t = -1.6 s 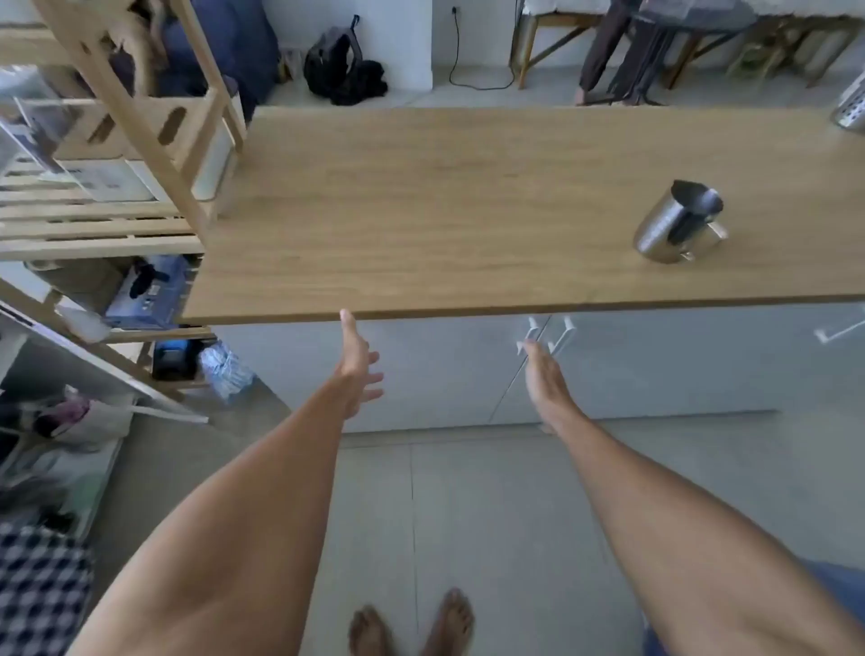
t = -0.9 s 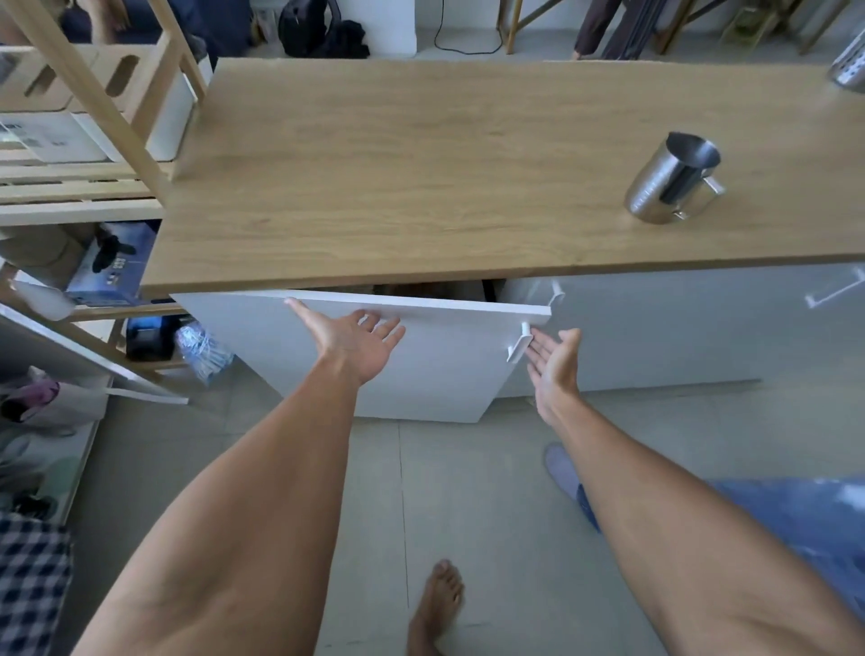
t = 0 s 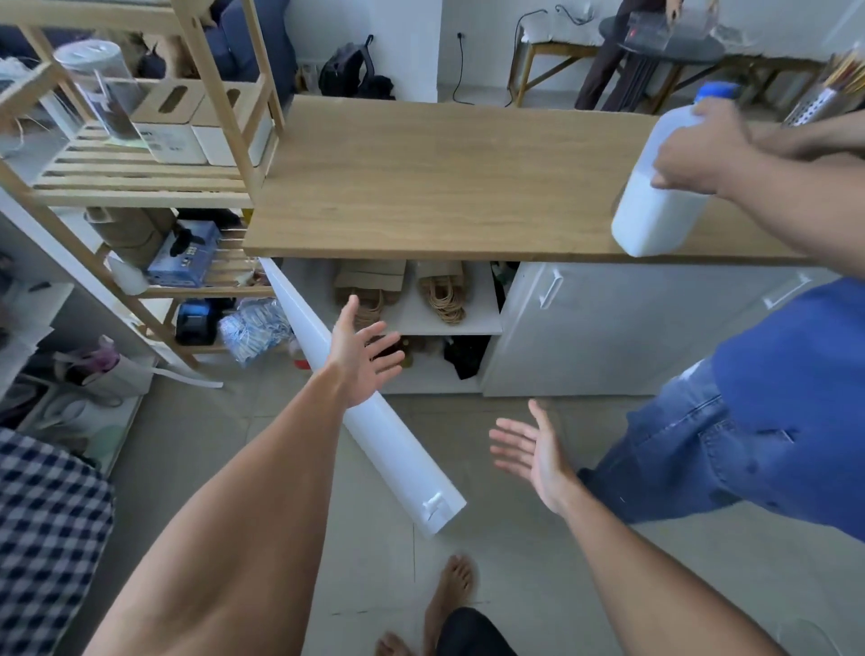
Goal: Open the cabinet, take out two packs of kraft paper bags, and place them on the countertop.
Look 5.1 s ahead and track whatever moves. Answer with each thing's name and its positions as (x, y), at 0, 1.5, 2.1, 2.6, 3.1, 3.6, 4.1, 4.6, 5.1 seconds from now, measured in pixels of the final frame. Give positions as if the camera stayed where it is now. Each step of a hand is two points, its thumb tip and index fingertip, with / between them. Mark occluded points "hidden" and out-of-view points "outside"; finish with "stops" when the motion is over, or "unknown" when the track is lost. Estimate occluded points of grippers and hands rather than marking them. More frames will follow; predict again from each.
plastic pack of small kraft bags: (441, 284) (452, 300) (441, 315) (475, 191) (499, 166) (497, 158) stops
left hand: (363, 298)/(392, 328) (444, 297)/(439, 310) (430, 315)/(417, 342) (470, 183)/(455, 213) (494, 155)/(482, 181) (415, 190)/(425, 215) (348, 288)/(335, 306) (337, 277)/(328, 292) (335, 290)/(336, 306)
right hand: (526, 406)/(496, 430) (462, 290)/(462, 304) (459, 305)/(461, 324) (494, 181)/(494, 210) (519, 152)/(523, 177) (533, 195)/(525, 221) (427, 287)/(431, 306) (401, 280)/(407, 291) (395, 294)/(401, 299)

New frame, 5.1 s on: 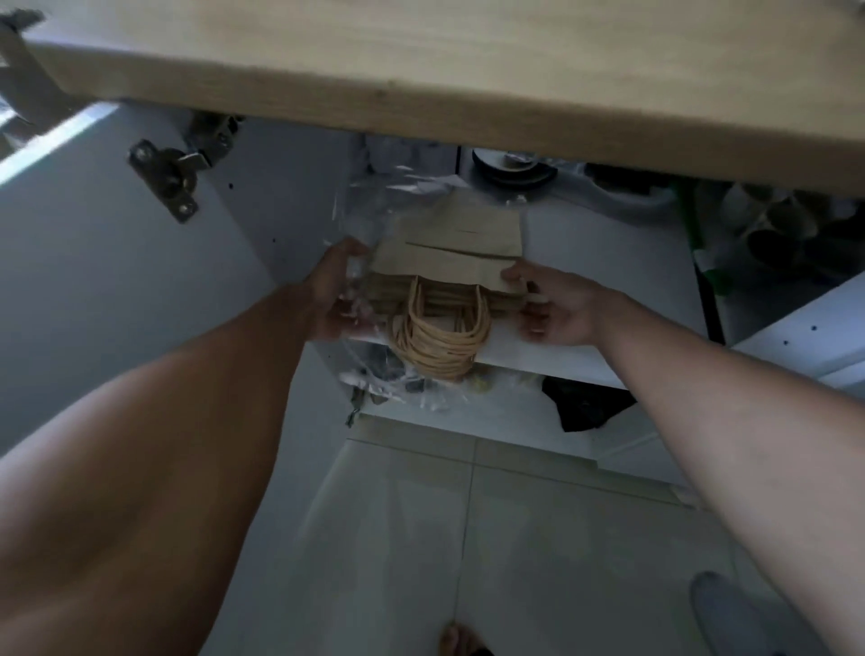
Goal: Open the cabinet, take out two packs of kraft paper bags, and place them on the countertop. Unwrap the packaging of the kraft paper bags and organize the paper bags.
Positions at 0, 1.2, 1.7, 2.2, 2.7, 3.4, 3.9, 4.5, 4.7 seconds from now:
plastic pack of large kraft bags: (439, 277) hidden outside outside outside stops

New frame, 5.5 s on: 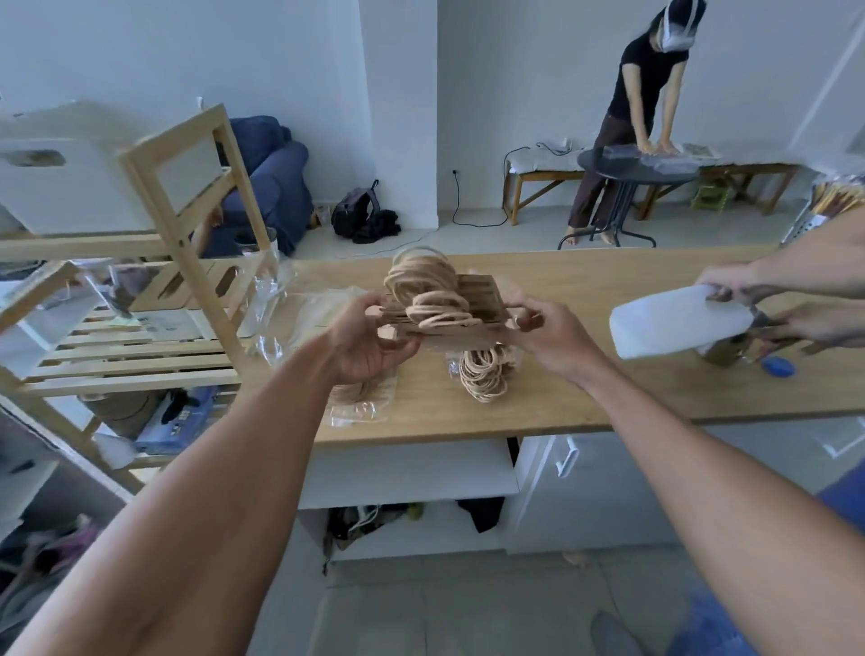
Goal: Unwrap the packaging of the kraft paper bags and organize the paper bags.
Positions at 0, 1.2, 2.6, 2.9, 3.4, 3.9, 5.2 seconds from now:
stack of small kraft bags: (443, 308) (414, 355) (416, 355) stops
left hand: (400, 306)/(414, 324) (425, 353)/(403, 342) (419, 356)/(400, 352) (419, 355)/(402, 352) (419, 357)/(401, 351) (421, 355)/(400, 351) (413, 348)/(399, 347)
right hand: (488, 332)/(492, 312) (419, 332)/(424, 329) (417, 338)/(432, 320) (418, 341)/(438, 318) (434, 332)/(429, 318) (412, 330)/(423, 317) (413, 337)/(417, 315)

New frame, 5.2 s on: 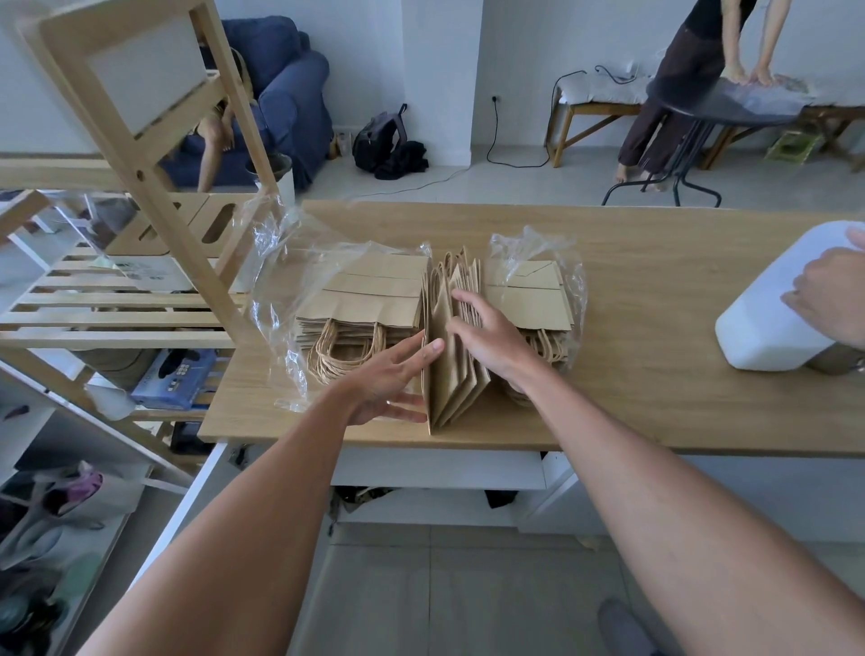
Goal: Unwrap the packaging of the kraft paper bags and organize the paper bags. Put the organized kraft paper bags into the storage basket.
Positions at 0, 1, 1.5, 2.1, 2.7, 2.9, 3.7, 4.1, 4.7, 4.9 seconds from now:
stack of small kraft bags: (453, 349) (453, 332) (451, 354) (426, 342) (406, 337) (323, 272) outside outside outside outside
left hand: (446, 341)/(426, 330) (416, 341)/(419, 330) (426, 363)/(409, 346) (403, 352)/(380, 334) (381, 344)/(364, 317) (301, 278)/(280, 239) outside outside outside outside
right hand: (446, 322)/(452, 291) (474, 358)/(495, 313) (483, 364)/(494, 327) (463, 354)/(476, 332) (453, 339)/(451, 318) (394, 264)/(389, 240) outside outside outside/(91, 35) outside/(87, 22)

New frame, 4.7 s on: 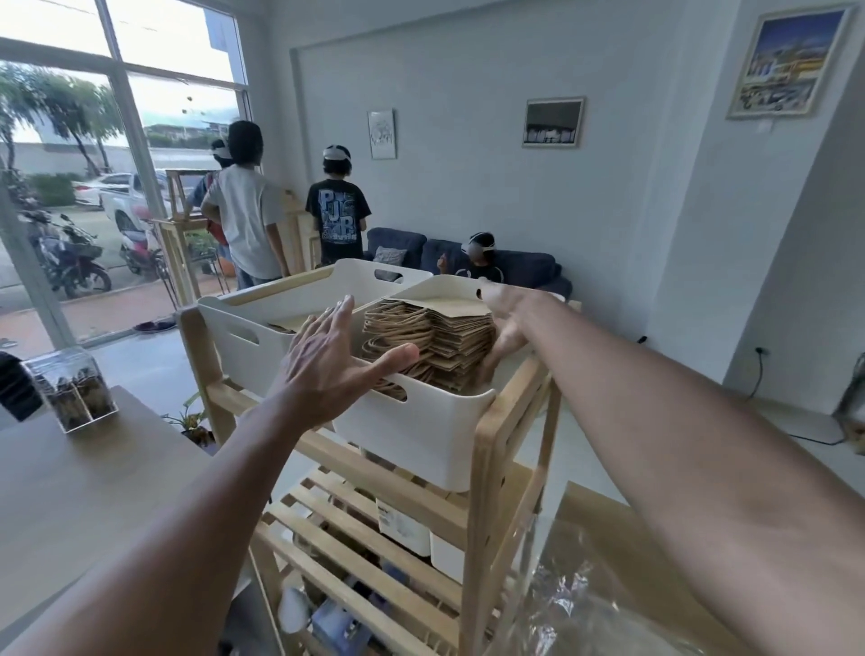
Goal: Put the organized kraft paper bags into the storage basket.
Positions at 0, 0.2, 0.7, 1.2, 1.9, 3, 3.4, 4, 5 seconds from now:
stack of small kraft bags: (439, 311) (457, 323) stops
left hand: (409, 349)/(352, 293) (413, 349)/(355, 293) (421, 373)/(385, 350) outside outside outside outside outside outside
right hand: (461, 279)/(466, 336) (461, 260)/(465, 321) (582, 294)/(537, 337) outside outside outside outside outside outside

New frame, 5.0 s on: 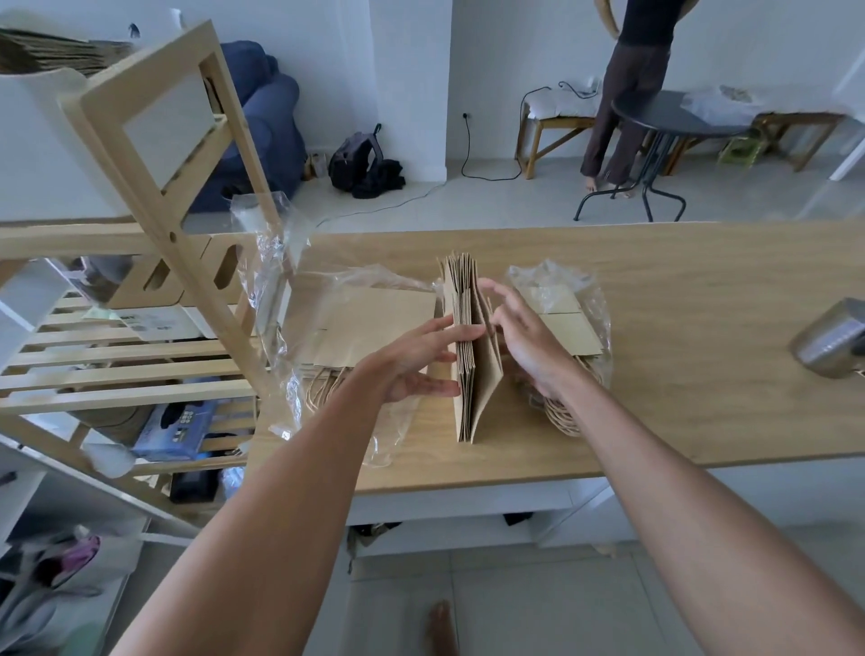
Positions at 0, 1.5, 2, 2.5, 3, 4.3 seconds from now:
stack of large kraft bags: (470, 352) (477, 347) (477, 345) (479, 346) (497, 350) (288, 203)
left hand: (485, 328)/(467, 325) (481, 323)/(457, 319) (482, 322)/(461, 318) (480, 325)/(461, 326) (475, 344)/(464, 353) (204, 252)/(156, 185)
right hand: (493, 311)/(475, 289) (467, 306)/(496, 275) (462, 305)/(469, 278) (481, 300)/(495, 272) (513, 312)/(518, 276) (382, 217)/(369, 165)

